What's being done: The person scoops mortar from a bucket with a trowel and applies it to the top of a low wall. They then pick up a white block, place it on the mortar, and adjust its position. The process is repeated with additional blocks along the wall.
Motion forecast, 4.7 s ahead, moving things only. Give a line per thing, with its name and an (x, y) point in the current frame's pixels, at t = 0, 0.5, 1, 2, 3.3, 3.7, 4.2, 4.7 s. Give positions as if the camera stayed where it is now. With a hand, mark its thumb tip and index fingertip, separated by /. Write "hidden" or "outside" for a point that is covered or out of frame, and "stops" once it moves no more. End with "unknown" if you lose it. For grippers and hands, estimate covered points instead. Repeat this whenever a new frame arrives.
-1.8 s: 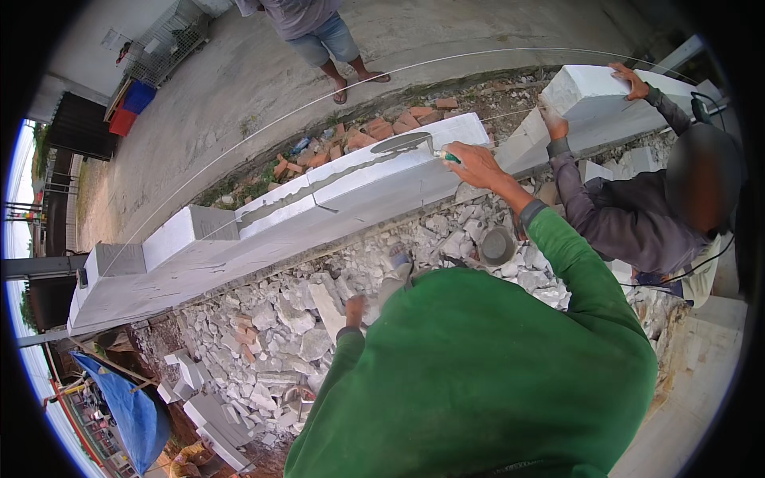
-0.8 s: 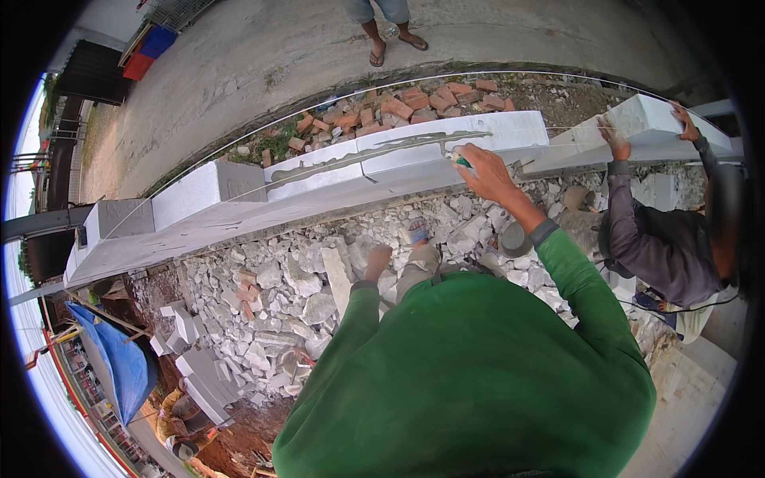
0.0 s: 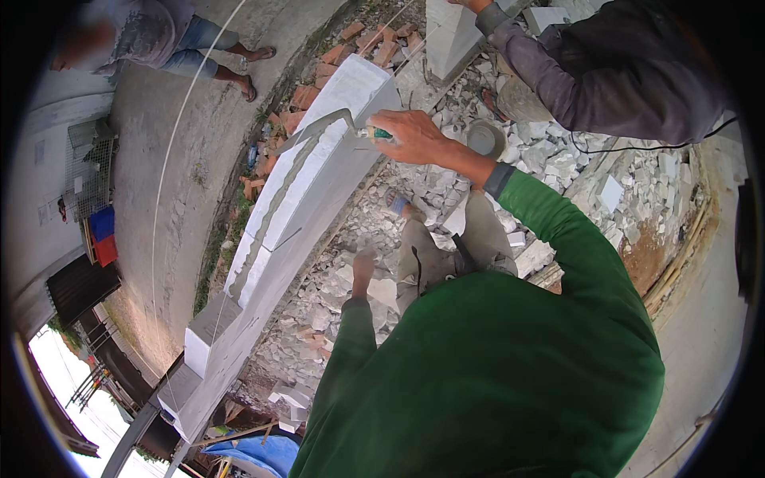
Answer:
trowel with green handle: (339, 122) (495, 167) (486, 158) (277, 261) (479, 158) (477, 148) stops
left hand: (374, 256)/(370, 249) (421, 235)/(406, 243) (413, 234)/(399, 240) (396, 297)/(394, 294) (378, 298)/(381, 293) (382, 263)/(383, 256) (350, 193)/(346, 191) (416, 172)/(412, 168)
right hand: (380, 143)/(377, 127) (495, 173)/(501, 173) (480, 163)/(485, 169) (286, 303)/(290, 299) (469, 184)/(475, 186) (480, 181)/(481, 178) (455, 323)/(453, 324) (391, 296)/(387, 302)

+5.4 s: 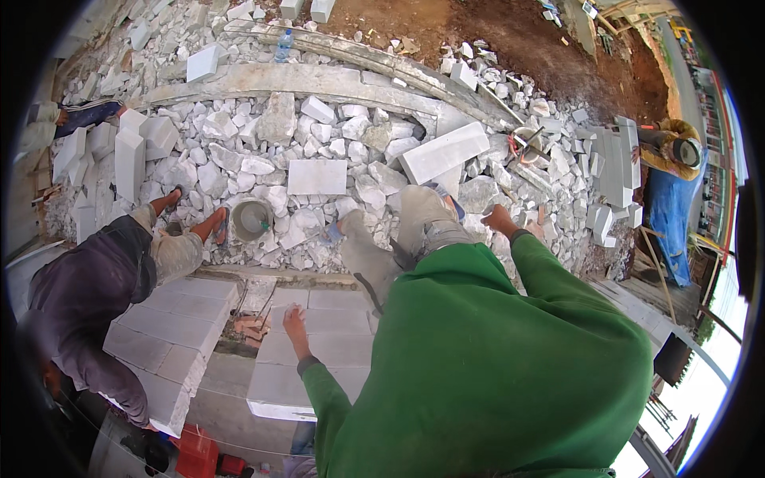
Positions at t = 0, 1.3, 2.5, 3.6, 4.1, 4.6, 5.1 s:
long white block: (445, 153) (442, 154) (434, 129) (472, 164) (478, 235) (468, 244) (471, 248)
left hand: (294, 308)/(295, 303) (408, 167)/(404, 172) (400, 157)/(387, 162) (430, 246)/(410, 246) (480, 239)/(484, 196) (450, 250)/(440, 210) (459, 263)/(447, 237)
right hand: (482, 221)/(487, 219) (476, 147)/(474, 150) (453, 133)/(439, 113) (500, 183)/(503, 152) (520, 238)/(515, 199) (503, 238)/(484, 198) (513, 213)/(488, 192)

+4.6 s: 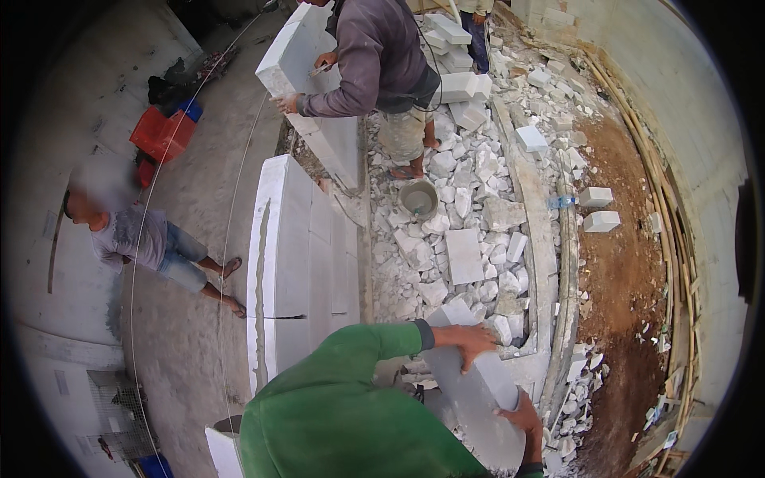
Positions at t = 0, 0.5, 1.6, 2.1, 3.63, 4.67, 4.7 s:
long white block: (476, 382) (489, 375) (55, 261) (155, 286) (136, 293) (230, 310) (229, 309)
right hand: (491, 415)/(517, 386) (520, 413)/(539, 373) unknown

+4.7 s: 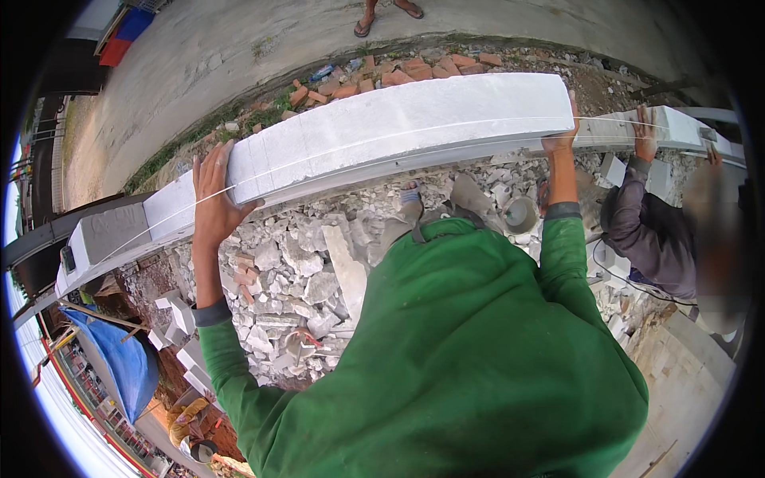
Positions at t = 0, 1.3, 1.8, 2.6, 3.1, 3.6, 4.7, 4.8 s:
long white block: (400, 129) (390, 125) (380, 130) (417, 118) (417, 120) (415, 122) (406, 117) (406, 117)
left hand: (254, 202)/(230, 142) (255, 201)/(233, 139) (251, 196)/(232, 141) (242, 188)/(223, 147) (237, 189)/(221, 147) (240, 186)/(221, 146) (341, 238)/(342, 233) (351, 225)/(354, 218)
right hand: (572, 97)/(552, 86) (574, 103)/(556, 92) (571, 100)/(553, 90) (568, 102)/(549, 89) (589, 113)/(582, 127) (574, 98)/(565, 91) (476, 251)/(480, 247) (480, 242)/(480, 241)

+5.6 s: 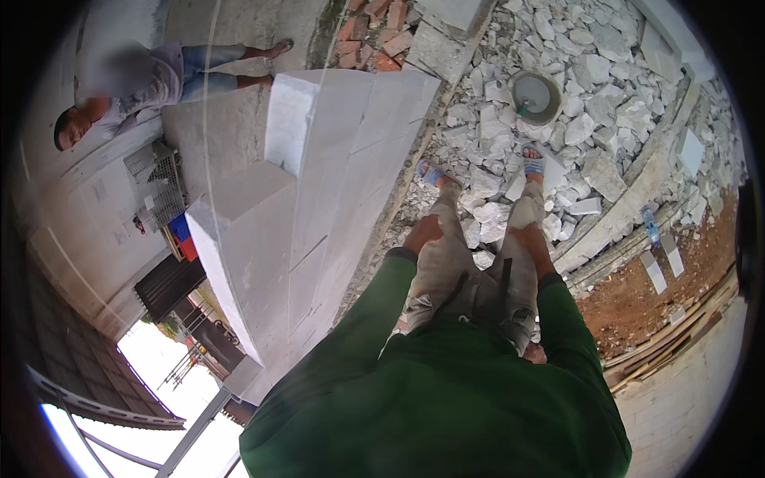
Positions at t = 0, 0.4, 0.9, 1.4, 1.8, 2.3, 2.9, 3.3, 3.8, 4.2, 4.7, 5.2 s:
trowel with green handle: (526, 105) (526, 105) (526, 105) (540, 179) (526, 177) (468, 171) (317, 229) (247, 279) (259, 235) (274, 199) (271, 171) (266, 286)
grey mortar bucket: (534, 97) (534, 97) (539, 87) (529, 171) (472, 269) (386, 316) (333, 347) (343, 350) (346, 348) (342, 340) (338, 339) (344, 343)
left hand: (438, 230)/(437, 223) (501, 118)/(498, 120) (529, 101)/(524, 100) (519, 206)/(514, 193) (493, 295)/(469, 277) (417, 326)/(397, 310) (362, 351)/(358, 344) (372, 355)/(367, 350) stops
right hand: (508, 230)/(528, 231) (520, 236)/(547, 237) (527, 239)/(552, 238) (548, 204)/(565, 196) (520, 268)/(535, 249) (455, 290)/(455, 272) (288, 364)/(294, 356) (247, 351)/(246, 340) (241, 343)/(240, 330) (236, 328)/(233, 317) (234, 325)/(223, 315) (255, 352)/(251, 347)

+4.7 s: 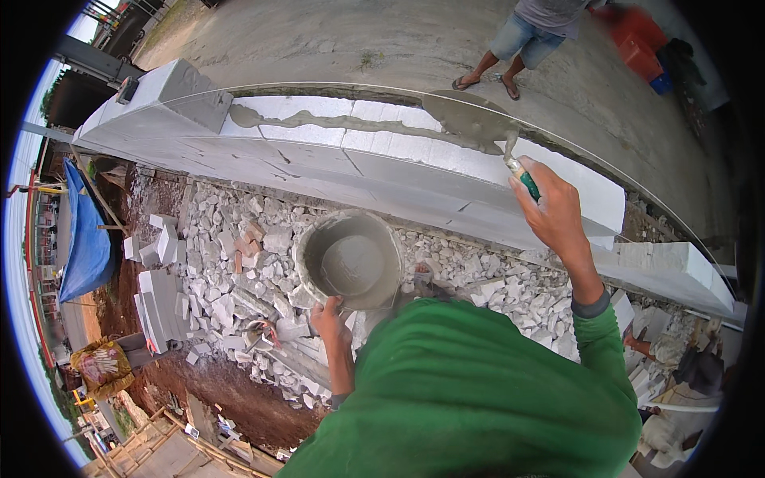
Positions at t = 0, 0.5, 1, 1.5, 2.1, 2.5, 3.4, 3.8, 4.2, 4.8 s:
trowel with green handle: (488, 135) (308, 103) (514, 131) (486, 185) (381, 240) (311, 167) (226, 152) (263, 142) (235, 137) (320, 265)
grey mortar bucket: (350, 261) (337, 263) (296, 261) (327, 254) (329, 247) (288, 267) (265, 305) (287, 271) (283, 288) (305, 270)
left hand: (337, 297)/(331, 296) (318, 296)/(317, 292) (270, 286)/(269, 280) (303, 281)/(303, 276) (312, 279)/(312, 275) (274, 300)/(273, 299) (255, 335)/(254, 333) (273, 301)/(271, 299) (268, 316)/(266, 314) (279, 295)/(278, 292)
right hand: (517, 182)/(521, 160) (317, 139)/(321, 126) (497, 185)/(508, 167) (452, 247)/(458, 244) (357, 278)/(364, 276) (288, 212)/(283, 219) (189, 205)/(204, 193) (208, 191)/(217, 188) (218, 161)/(204, 174) (327, 292)/(334, 288)

